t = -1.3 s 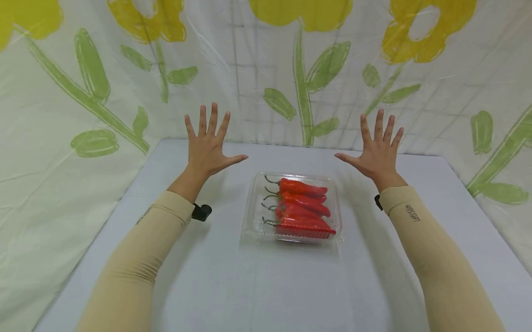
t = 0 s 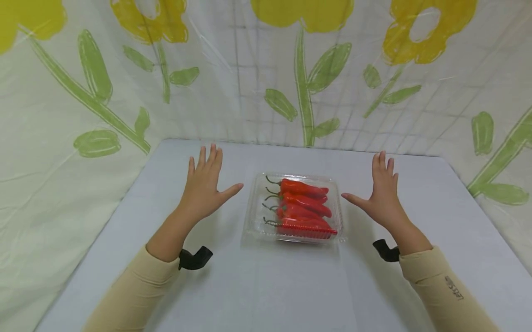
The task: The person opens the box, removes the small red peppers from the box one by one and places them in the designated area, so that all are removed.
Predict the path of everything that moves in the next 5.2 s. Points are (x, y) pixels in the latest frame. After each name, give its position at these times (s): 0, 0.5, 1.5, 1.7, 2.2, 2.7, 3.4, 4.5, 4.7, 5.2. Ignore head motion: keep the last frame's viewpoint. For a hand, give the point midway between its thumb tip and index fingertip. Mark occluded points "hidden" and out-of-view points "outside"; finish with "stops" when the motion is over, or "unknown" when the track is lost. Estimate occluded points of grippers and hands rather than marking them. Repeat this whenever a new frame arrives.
clear plastic box lid: (295, 207) (295, 207) (295, 207) (295, 207) (295, 207) (295, 206) (294, 205) (296, 193) (296, 188) (293, 144)
left hand: (227, 166) (222, 183) (241, 208) (247, 214) (249, 219) (248, 219) (246, 220) (242, 199) (246, 187) (251, 160)
right hand: (358, 175) (349, 204) (332, 221) (331, 222) (330, 225) (332, 225) (334, 227) (340, 207) (337, 197) (332, 164)

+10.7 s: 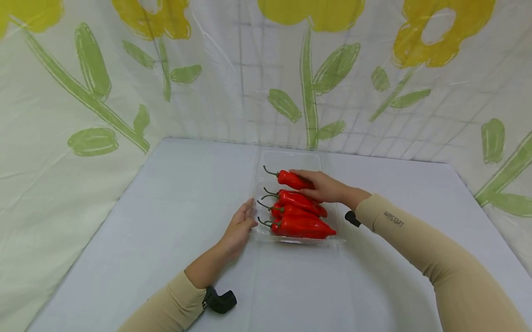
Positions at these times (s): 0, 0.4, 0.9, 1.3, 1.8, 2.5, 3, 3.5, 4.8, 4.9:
small red pepper: (297, 181) (305, 174) (319, 166) (332, 163) (345, 162) (347, 165) (343, 167) (344, 171) stops
right hand: (292, 182) (299, 173) (316, 160) (330, 155) (345, 153) (349, 157) (343, 161) (346, 163) (330, 162) (324, 166)

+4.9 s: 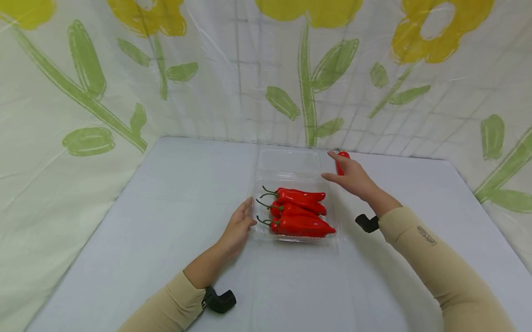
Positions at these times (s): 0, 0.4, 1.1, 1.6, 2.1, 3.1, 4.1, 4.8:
small red pepper: (300, 199) (300, 199) (298, 198) (297, 199) (297, 198) (298, 195) (321, 184) (340, 177)
right hand: (323, 164) (301, 184) (287, 199) (286, 202) (286, 201) (289, 193) (315, 179) (337, 168)

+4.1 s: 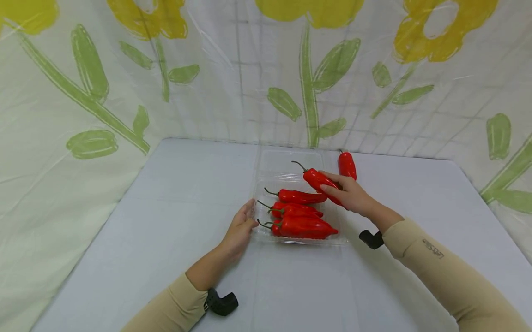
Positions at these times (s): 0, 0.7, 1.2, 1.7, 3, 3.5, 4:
small red pepper: (322, 184) (342, 177) (359, 170) (371, 165) stops
right hand: (317, 180) (339, 168) (357, 160) (371, 155) (371, 159) (370, 162) (375, 162)

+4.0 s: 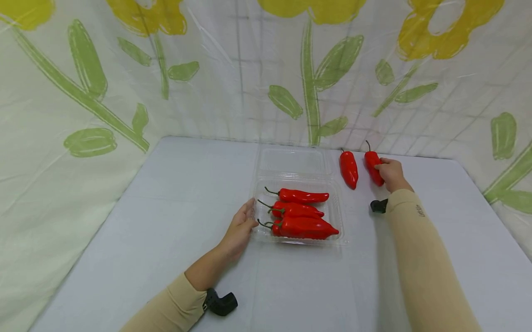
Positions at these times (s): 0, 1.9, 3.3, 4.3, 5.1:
right hand: (377, 162) (371, 155) (302, 202) (292, 211) (292, 214)

